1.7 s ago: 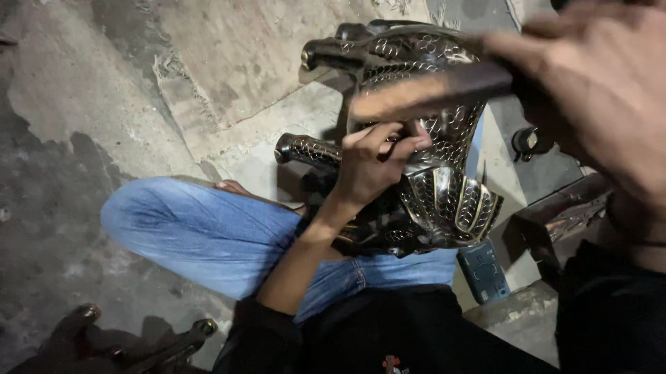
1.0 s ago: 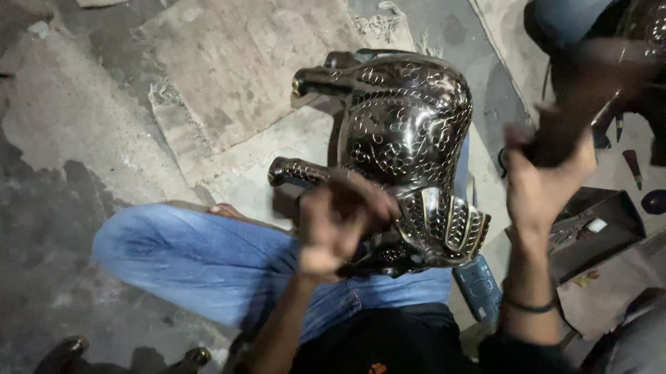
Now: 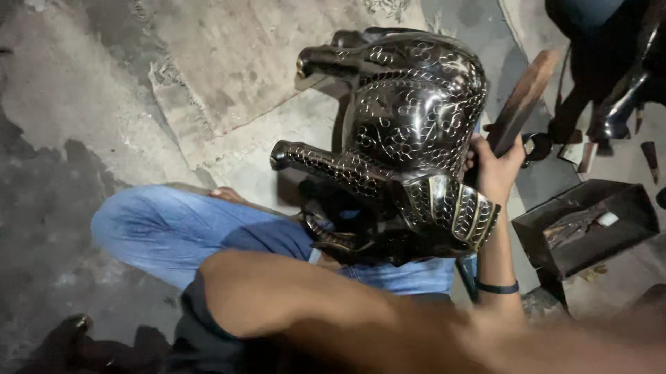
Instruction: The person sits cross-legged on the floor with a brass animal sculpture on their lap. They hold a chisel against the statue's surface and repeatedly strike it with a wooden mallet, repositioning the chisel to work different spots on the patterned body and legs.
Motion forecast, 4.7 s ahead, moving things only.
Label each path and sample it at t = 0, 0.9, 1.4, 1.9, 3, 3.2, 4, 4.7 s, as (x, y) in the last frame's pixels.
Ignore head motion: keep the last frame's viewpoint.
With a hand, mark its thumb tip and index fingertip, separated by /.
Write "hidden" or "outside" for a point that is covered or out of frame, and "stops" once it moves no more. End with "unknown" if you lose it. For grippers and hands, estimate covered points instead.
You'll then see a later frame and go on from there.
wooden mallet stick: (517, 109) (609, 127) (587, 118) (577, 80) (615, 110) (612, 144) (575, 160) (618, 192)
small metal chisel: hidden (465, 132) (477, 138) (459, 126) (463, 145) (468, 148) (468, 156) (444, 122)
right hand: (473, 124)/(492, 116) (562, 121)/(563, 111) (568, 130)/(578, 100) (531, 116)/(543, 84) (546, 154)/(560, 116) (550, 172)/(559, 136) (557, 183)/(570, 150) (572, 182)/(618, 171)

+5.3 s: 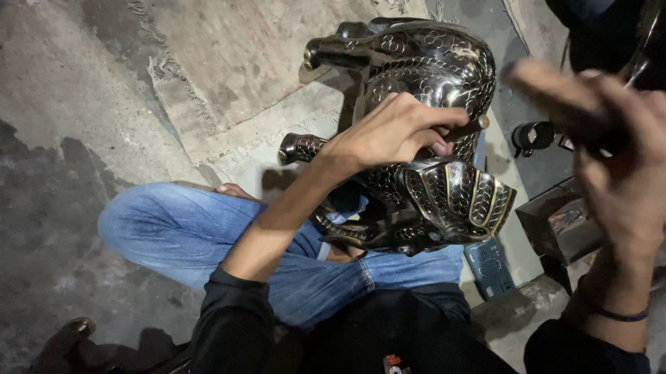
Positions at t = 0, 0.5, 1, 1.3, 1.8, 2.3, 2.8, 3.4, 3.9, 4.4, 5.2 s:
wooden mallet stick: (570, 106) (601, 122) (626, 89) (500, 86) (450, 72) (403, 90) (420, 89) (580, 130) (548, 109) (568, 81) (541, 75)
small metal chisel: (466, 128) (470, 137) (451, 121) (428, 121) (400, 121) (382, 141) (382, 152) (378, 142) (354, 144) (460, 108) (476, 108)
left hand: (436, 134)/(467, 118) (436, 140)/(470, 127) (422, 134)/(442, 114) (416, 128)/(423, 109) (404, 133)/(407, 126) (401, 145)/(400, 143) (403, 154)/(399, 152) (405, 145)/(399, 138) (385, 147)/(377, 139) (472, 125)/(470, 107) (487, 119)/(483, 103)
right hand: (581, 140)/(599, 106) (566, 141)/(574, 112) (555, 122)/(570, 71) (547, 93)/(530, 52) (510, 57)/(460, 33) (431, 76)/(388, 40) (448, 69)/(409, 48) (512, 126)/(560, 99) (498, 131)/(520, 121) (518, 125)/(539, 107) (595, 102)/(614, 47)

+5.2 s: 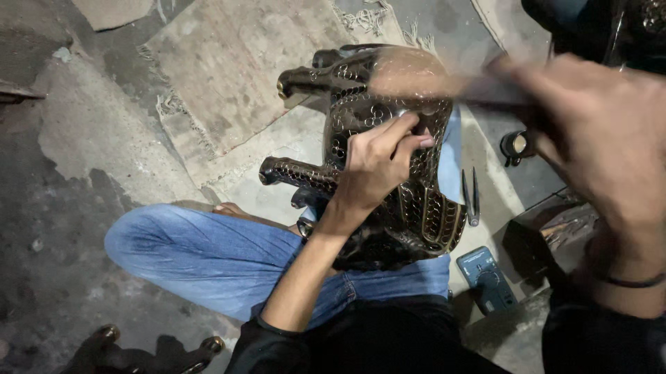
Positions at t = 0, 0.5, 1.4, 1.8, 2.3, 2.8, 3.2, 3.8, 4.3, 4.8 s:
wooden mallet stick: (473, 88) (488, 73) (517, 94) (534, 144) (564, 140) (593, 171) (537, 152) (529, 110) (592, 60) (572, 64)
small metal chisel: (414, 123) (431, 113) (447, 100) (471, 124) (487, 152) (491, 152) (490, 149) (481, 125) (439, 119) (439, 119)
left hand: (426, 132)/(420, 118) (426, 130)/(433, 109) (437, 120)/(453, 95) (448, 148)/(479, 115) (444, 159)/(488, 150) (450, 161)/(497, 147) (453, 157)/(501, 142) (448, 142)/(484, 105) (425, 137)/(435, 107) (423, 138)/(432, 115)
right hand: (529, 111)/(531, 59) (537, 122)/(515, 53) (535, 135)/(534, 89) (491, 162)/(499, 156) (504, 157)/(520, 157) (519, 163)/(541, 162) (502, 162)/(517, 163) (527, 153)/(535, 138) (523, 87)/(554, 60) (537, 117)/(531, 66)

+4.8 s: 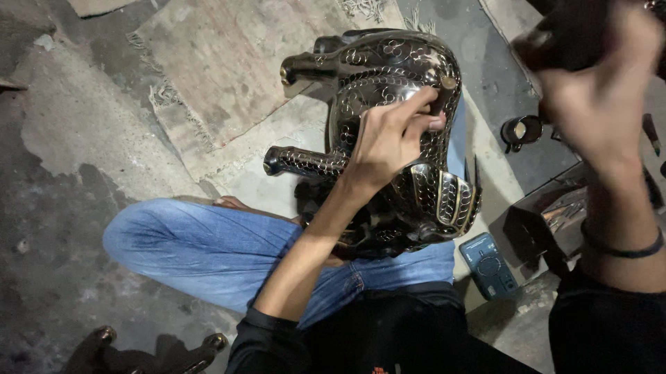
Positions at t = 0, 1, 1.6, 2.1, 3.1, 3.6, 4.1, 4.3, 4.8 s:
wooden mallet stick: (578, 31) (493, 63) (465, 63) (460, 64) (531, 120) (583, 124) (525, 88) (601, 70) (571, 21)
small metal chisel: (442, 96) (408, 105) (415, 111) (424, 107) (487, 120) (491, 129) (480, 103) (472, 97) (448, 92)
left hand: (427, 115)/(435, 92) (418, 118)/(417, 101) (427, 126)/(427, 122) (423, 115)/(427, 111) (452, 139)/(502, 109) (454, 141)/(504, 114) (442, 121)/(482, 83) (442, 117)/(473, 76) (427, 109)/(434, 80)
right hand: (541, 87)/(537, 35) (489, 94)/(512, 68) (510, 84)/(510, 39) (523, 80)/(501, 30) (479, 145)/(498, 134) (515, 132)/(540, 117) (509, 117)/(538, 90) (532, 92)/(571, 48) (514, 64)/outside

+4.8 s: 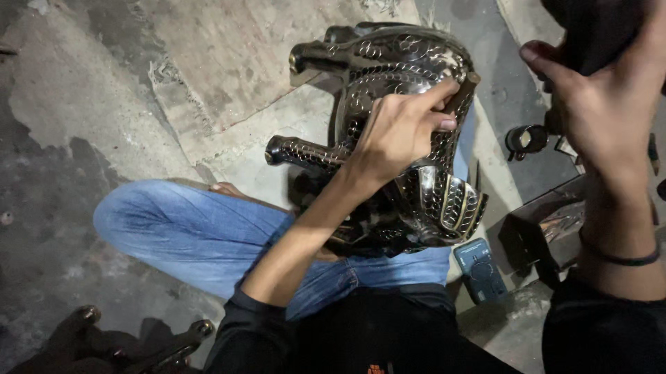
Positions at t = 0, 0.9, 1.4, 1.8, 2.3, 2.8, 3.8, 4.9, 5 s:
wooden mallet stick: (598, 31) (541, 93) (517, 138) (557, 161) (545, 172) (599, 180) (548, 109) (489, 81) (573, 55)
small metal chisel: (463, 93) (418, 100) (493, 145) (492, 166) (489, 167) (494, 155) (486, 111) (411, 111) (405, 98)
left hand: (440, 109)/(450, 80) (432, 115)/(433, 97) (455, 153)/(500, 141) (456, 162)/(503, 165) (456, 163)/(506, 164) (454, 155)/(498, 152) (444, 121)/(483, 91) (425, 127)/(421, 114) (425, 117)/(423, 100)
right hand: (533, 71)/(553, 3) (555, 134)/(566, 87) (477, 157)/(497, 150) (510, 160)/(529, 166) (511, 175)/(528, 169) (513, 166)/(535, 160) (534, 138)/(547, 110) (516, 101)/(514, 67) (498, 97)/(527, 72)

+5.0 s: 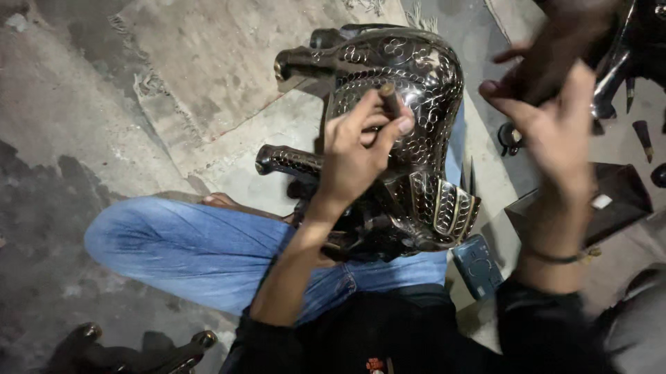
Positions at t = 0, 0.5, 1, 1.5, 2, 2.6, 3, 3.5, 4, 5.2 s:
wooden mallet stick: (557, 52) (546, 52) (535, 33) (512, 64) (517, 16) (516, 39) (591, 25) (580, 34) (566, 77) (577, 117)
small metal chisel: (391, 102) (430, 89) (447, 86) (469, 97) (430, 92) (430, 91) (427, 91) (458, 89) (482, 108) (463, 136)
left hand: (412, 120)/(409, 103) (422, 111)/(425, 86) (431, 103)/(441, 74) (436, 116)/(466, 80) (420, 110)/(425, 83) (427, 115)/(421, 105) (428, 114)/(420, 107) (433, 111)/(451, 76) (450, 121)/(483, 91) (434, 142)/(462, 125)
right hand: (485, 96)/(512, 70) (497, 73)/(512, 60) (513, 70)/(507, 30) (512, 88)/(548, 28) (489, 67)/outside (488, 72)/(513, 12) (527, 52)/outside (533, 96)/(529, 33) (523, 118)/(562, 84) (510, 140)/(527, 136)

